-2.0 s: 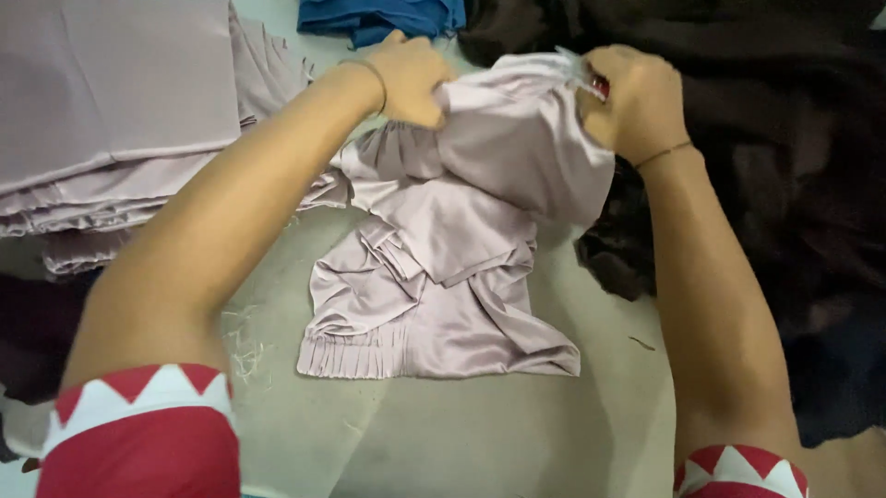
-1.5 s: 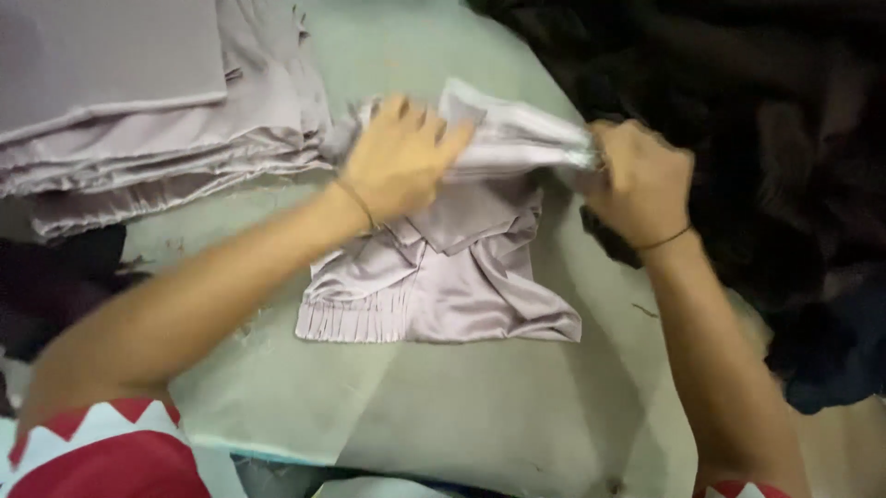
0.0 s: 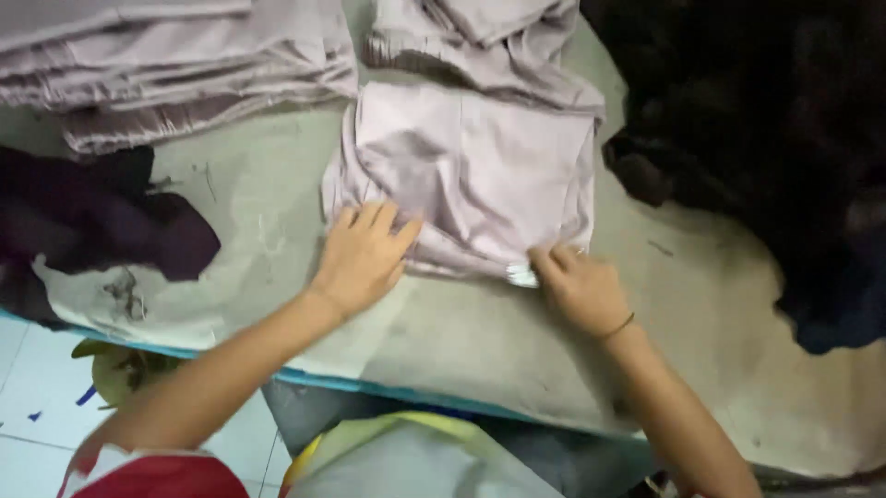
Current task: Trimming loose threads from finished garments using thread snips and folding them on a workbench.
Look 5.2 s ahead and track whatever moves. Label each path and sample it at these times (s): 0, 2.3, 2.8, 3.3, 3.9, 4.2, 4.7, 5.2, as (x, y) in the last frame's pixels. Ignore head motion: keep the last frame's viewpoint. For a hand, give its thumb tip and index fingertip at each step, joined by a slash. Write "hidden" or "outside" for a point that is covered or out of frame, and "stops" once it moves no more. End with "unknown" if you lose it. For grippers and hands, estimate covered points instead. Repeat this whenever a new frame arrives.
pale pink satin trousers: (464, 180) hidden (460, 206) (459, 231) stops
red-handled thread snips: (526, 275) hidden (547, 318) (531, 319) (530, 239) (535, 258) (546, 272) (543, 275)

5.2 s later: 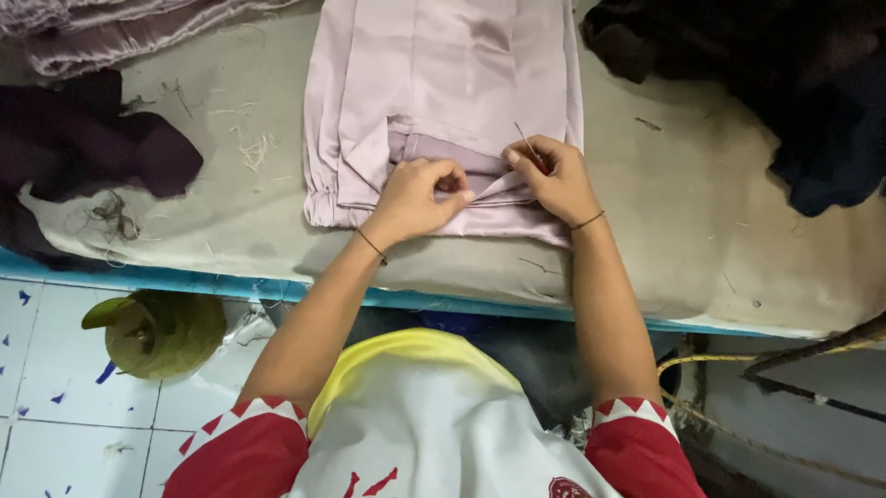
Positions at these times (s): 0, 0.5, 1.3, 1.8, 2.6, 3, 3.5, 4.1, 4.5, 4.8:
red-handled thread snips: (534, 154) (519, 160) (481, 180) (481, 180) (477, 182) (476, 184) (484, 166) (486, 156) (480, 169) (482, 167)
left hand: (469, 199)/(464, 190) (460, 173)/(466, 170) (439, 143)/(443, 142) (439, 143)/(447, 143) (437, 146)/(445, 145) (437, 148)/(447, 147) (265, 171)/(275, 217) (448, 178)/(451, 174) (440, 173)/(446, 167) (445, 192)/(448, 179)
right hand: (512, 157)/(509, 155) (512, 159)/(503, 146) (478, 183)/(482, 171) (474, 183)/(480, 172) (473, 180)/(476, 177) (472, 182)/(475, 177) (473, 168)/(479, 158) (481, 162)/(486, 152) (472, 173)/(480, 162) (479, 173)/(483, 162)

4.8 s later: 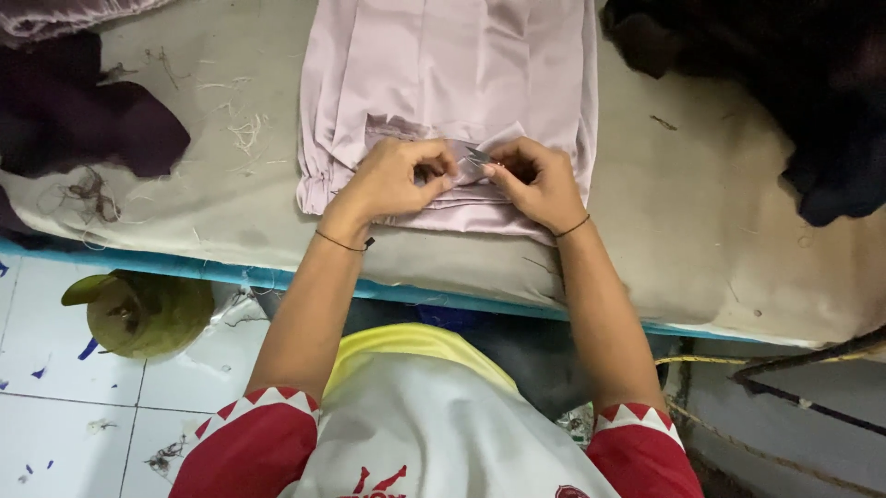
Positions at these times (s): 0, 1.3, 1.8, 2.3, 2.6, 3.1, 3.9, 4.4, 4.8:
pale pink satin trousers: (451, 111) (448, 98) (456, 85) stops
red-handled thread snips: (490, 160) (519, 177) (526, 166) (448, 175) (400, 103) (410, 99) (385, 149) stops
left hand: (450, 186)/(454, 172) (384, 172)/(393, 165) (333, 179)/(353, 151) (365, 160)/(362, 140) (350, 139)/(353, 137) (360, 156)/(361, 151) (354, 140)/(362, 138) stops
right hand: (486, 167)/(490, 155) (483, 188)/(498, 147) (515, 181)/(495, 144) (442, 195)/(425, 165) (384, 105)/(386, 123) (416, 92)/(387, 117) (382, 160)/(387, 142) stops

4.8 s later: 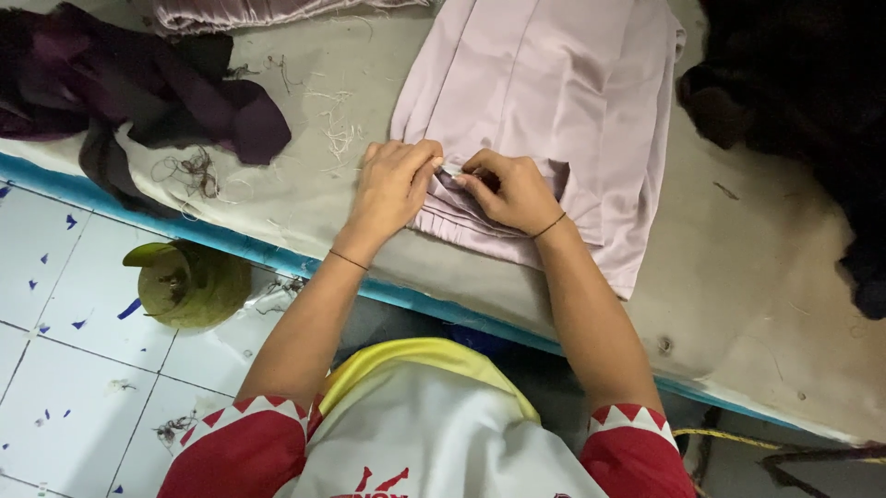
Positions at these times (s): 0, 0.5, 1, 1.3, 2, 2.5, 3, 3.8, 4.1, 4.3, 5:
pale pink satin trousers: (534, 131) (534, 130) (530, 140) (537, 139) (528, 143) (528, 152) (524, 157) (524, 159) stops
red-handled thread snips: (462, 173) (460, 168) (595, 203) (613, 213) (589, 230) (552, 207) (560, 167) (534, 222) (550, 220) (546, 221) (533, 227)
left hand: (435, 163)/(441, 161) (434, 157)/(436, 158) (351, 189)/(343, 155) (419, 185)/(417, 182) (473, 212)/(470, 206) (487, 158)/(481, 157) (498, 228)/(494, 220) (496, 199)/(497, 200) (503, 226)/(500, 229) (493, 244)/(490, 238) (497, 231)/(494, 233)
right hand: (460, 179)/(464, 170) (464, 173)/(466, 165) (589, 215)/(551, 183) (598, 222)/(612, 221) (575, 244)/(583, 233) (539, 215)/(526, 209) (549, 173)/(533, 181) (528, 233)/(525, 217) (541, 228)/(538, 214) (539, 234)/(539, 218) (530, 240)/(529, 219)

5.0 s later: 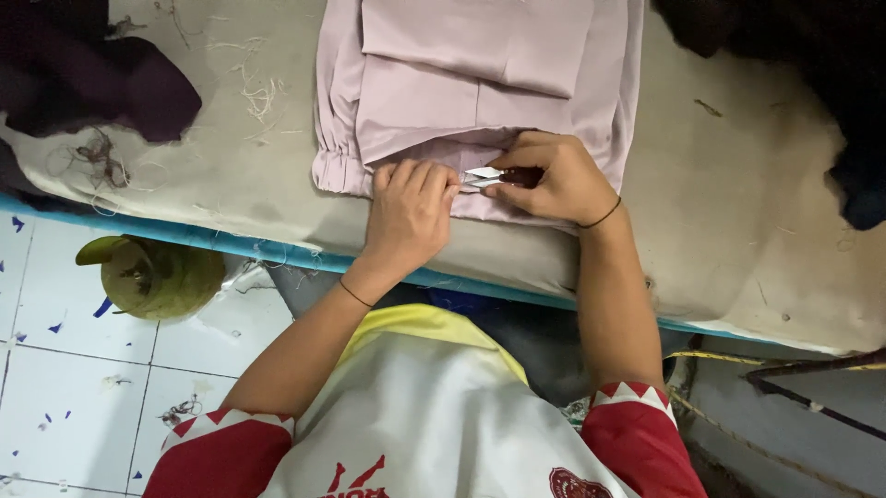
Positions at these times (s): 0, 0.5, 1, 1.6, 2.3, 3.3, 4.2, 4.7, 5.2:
pale pink satin trousers: (478, 105) (477, 101) (480, 103) (476, 85) (478, 83) (473, 94) stops
red-handled thread snips: (496, 176) (491, 174) (505, 169) (489, 130) (478, 132) (544, 125) (496, 153) stops
left hand: (454, 186)/(452, 188) (456, 186)/(450, 189) (453, 167)/(450, 166) (449, 95)/(444, 97) (450, 101)/(453, 98) (469, 170)/(457, 174) (458, 147)/(457, 147) (461, 145)/(459, 146) (465, 145)/(461, 145)
right hand: (494, 191)/(491, 168) (481, 182)/(481, 166) (487, 188)/(492, 156) (477, 140)/(484, 122) (471, 140)/(468, 123) (527, 136)/(531, 129) (491, 162)/(487, 147) (484, 170)/(481, 152) (483, 173)/(481, 159)

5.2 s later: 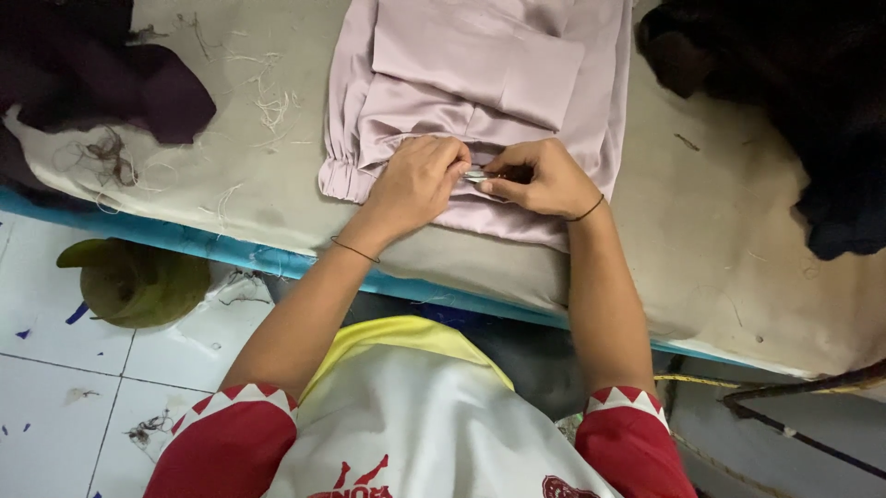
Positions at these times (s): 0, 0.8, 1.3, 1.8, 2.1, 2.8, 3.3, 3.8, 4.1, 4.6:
pale pink satin trousers: (475, 116) (477, 119) (479, 105) (482, 107) (478, 105) (481, 103) (474, 99) (476, 109) (473, 114) (487, 88)
red-handled thread snips: (491, 176) (531, 167) (550, 178) (575, 132) (592, 202) (600, 151) (592, 152) (610, 150) (557, 219) (562, 155)
left hand: (469, 164)/(464, 163) (312, 151)/(316, 155) (345, 172)/(368, 152) (372, 75)/(370, 58) (339, 204)/(342, 137) (362, 110)/(352, 110) (525, 217)/(525, 190) (499, 185)/(491, 190) (488, 181)/(494, 185) (509, 83)/(503, 92)
right hand: (484, 190)/(482, 177) (506, 180)/(503, 143) (523, 210)/(513, 193) (551, 140)/(551, 134) (553, 217)/(559, 176) (595, 161)/(599, 144) (575, 153)/(590, 151) (589, 150)/(604, 128) (546, 227)/(556, 202) (562, 167)/(557, 148)

